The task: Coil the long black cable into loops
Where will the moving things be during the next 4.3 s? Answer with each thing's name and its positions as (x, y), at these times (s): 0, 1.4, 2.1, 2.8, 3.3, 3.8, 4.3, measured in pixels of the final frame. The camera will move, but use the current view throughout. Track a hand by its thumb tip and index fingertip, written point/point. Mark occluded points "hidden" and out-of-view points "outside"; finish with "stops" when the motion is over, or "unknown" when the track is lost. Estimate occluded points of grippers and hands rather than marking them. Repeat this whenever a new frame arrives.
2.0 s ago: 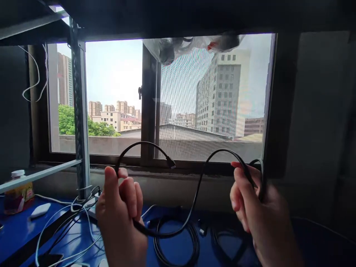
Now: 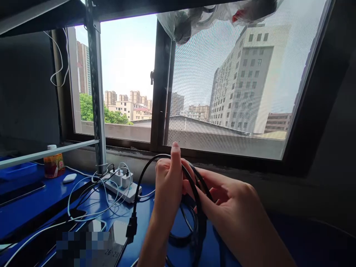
long black cable: (186, 197) (223, 184) (210, 192) (230, 186) (208, 183) (185, 170) (212, 175)
left hand: (179, 141)/(184, 182) (203, 164)/(184, 143) (199, 153)/(185, 176) (205, 154)/(183, 175) (191, 156)/(176, 171) (163, 149)/(151, 169) (190, 160)/(191, 174)
right hand: (186, 179)/(179, 188) (232, 163)/(240, 146) (212, 176)/(214, 152) (239, 164)/(236, 151) (207, 154)/(215, 146) (184, 163)/(185, 160) (215, 161)/(221, 144)

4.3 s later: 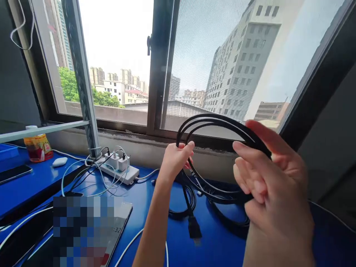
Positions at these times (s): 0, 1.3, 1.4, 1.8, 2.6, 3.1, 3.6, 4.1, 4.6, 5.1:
long black cable: (220, 157) (198, 153) (194, 153) (228, 160) (213, 135) (204, 149) (214, 154) (213, 155) (208, 160) (207, 161)
left hand: (192, 143)/(194, 157) (176, 121)/(177, 145) (178, 127)/(180, 147) unknown
right hand: (232, 142)/(239, 123) (212, 136)/(207, 124) (213, 139)/(207, 122) (225, 141)/(224, 136) (224, 129)/(232, 125) (222, 132)/(218, 120) (226, 134)/(225, 122) (223, 135)/(225, 120) (222, 135)/(215, 129) (219, 133)/(222, 123)

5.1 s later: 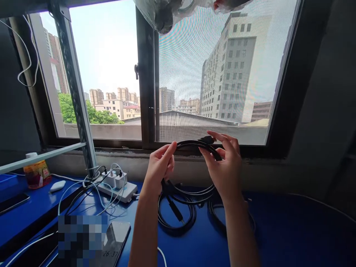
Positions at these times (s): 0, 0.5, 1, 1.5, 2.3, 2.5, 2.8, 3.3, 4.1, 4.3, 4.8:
long black cable: (192, 171) (188, 172) (185, 175) (189, 176) (203, 181) (201, 181) (195, 179) (183, 177) (193, 179) (191, 182) (189, 180)
left hand: (180, 140)/(178, 155) (182, 145)/(177, 148) (177, 145)/(175, 150) (176, 143)/(171, 157) (190, 144)/(180, 167) (188, 143)/(173, 167) (180, 139)/(169, 166) (166, 139)/(157, 168) (173, 140)/(165, 167) (174, 141)/(167, 168) (172, 140)/(169, 166)
right hand: (200, 143)/(202, 134) (194, 146)/(198, 144) (188, 148)/(197, 150) (189, 149)/(196, 150) (202, 154)/(205, 151) (202, 155)/(201, 150) (199, 153)/(200, 146) (201, 145)/(192, 145) (198, 150)/(196, 149) (198, 150)/(195, 162) (191, 152)/(190, 144)

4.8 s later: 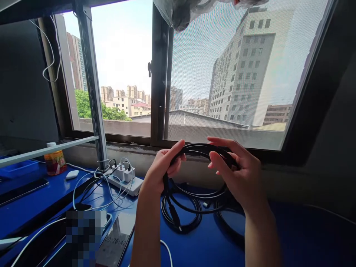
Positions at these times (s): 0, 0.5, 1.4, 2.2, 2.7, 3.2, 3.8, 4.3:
long black cable: (201, 178) (201, 176) (212, 176) (210, 177) (216, 165) (210, 162) (205, 162) (205, 162)
left hand: (186, 137)/(181, 163) (187, 135)/(182, 162) (206, 144)/(199, 160) (201, 147)/(196, 156) (198, 151)/(200, 161) (186, 146)/(189, 170) (183, 146)/(182, 167) (182, 144)/(180, 166)
right hand: (206, 150)/(204, 142) (200, 153)/(201, 145) (215, 144)/(216, 141) (211, 145)/(212, 142) (222, 140)/(226, 137) (216, 140)/(217, 139) stops

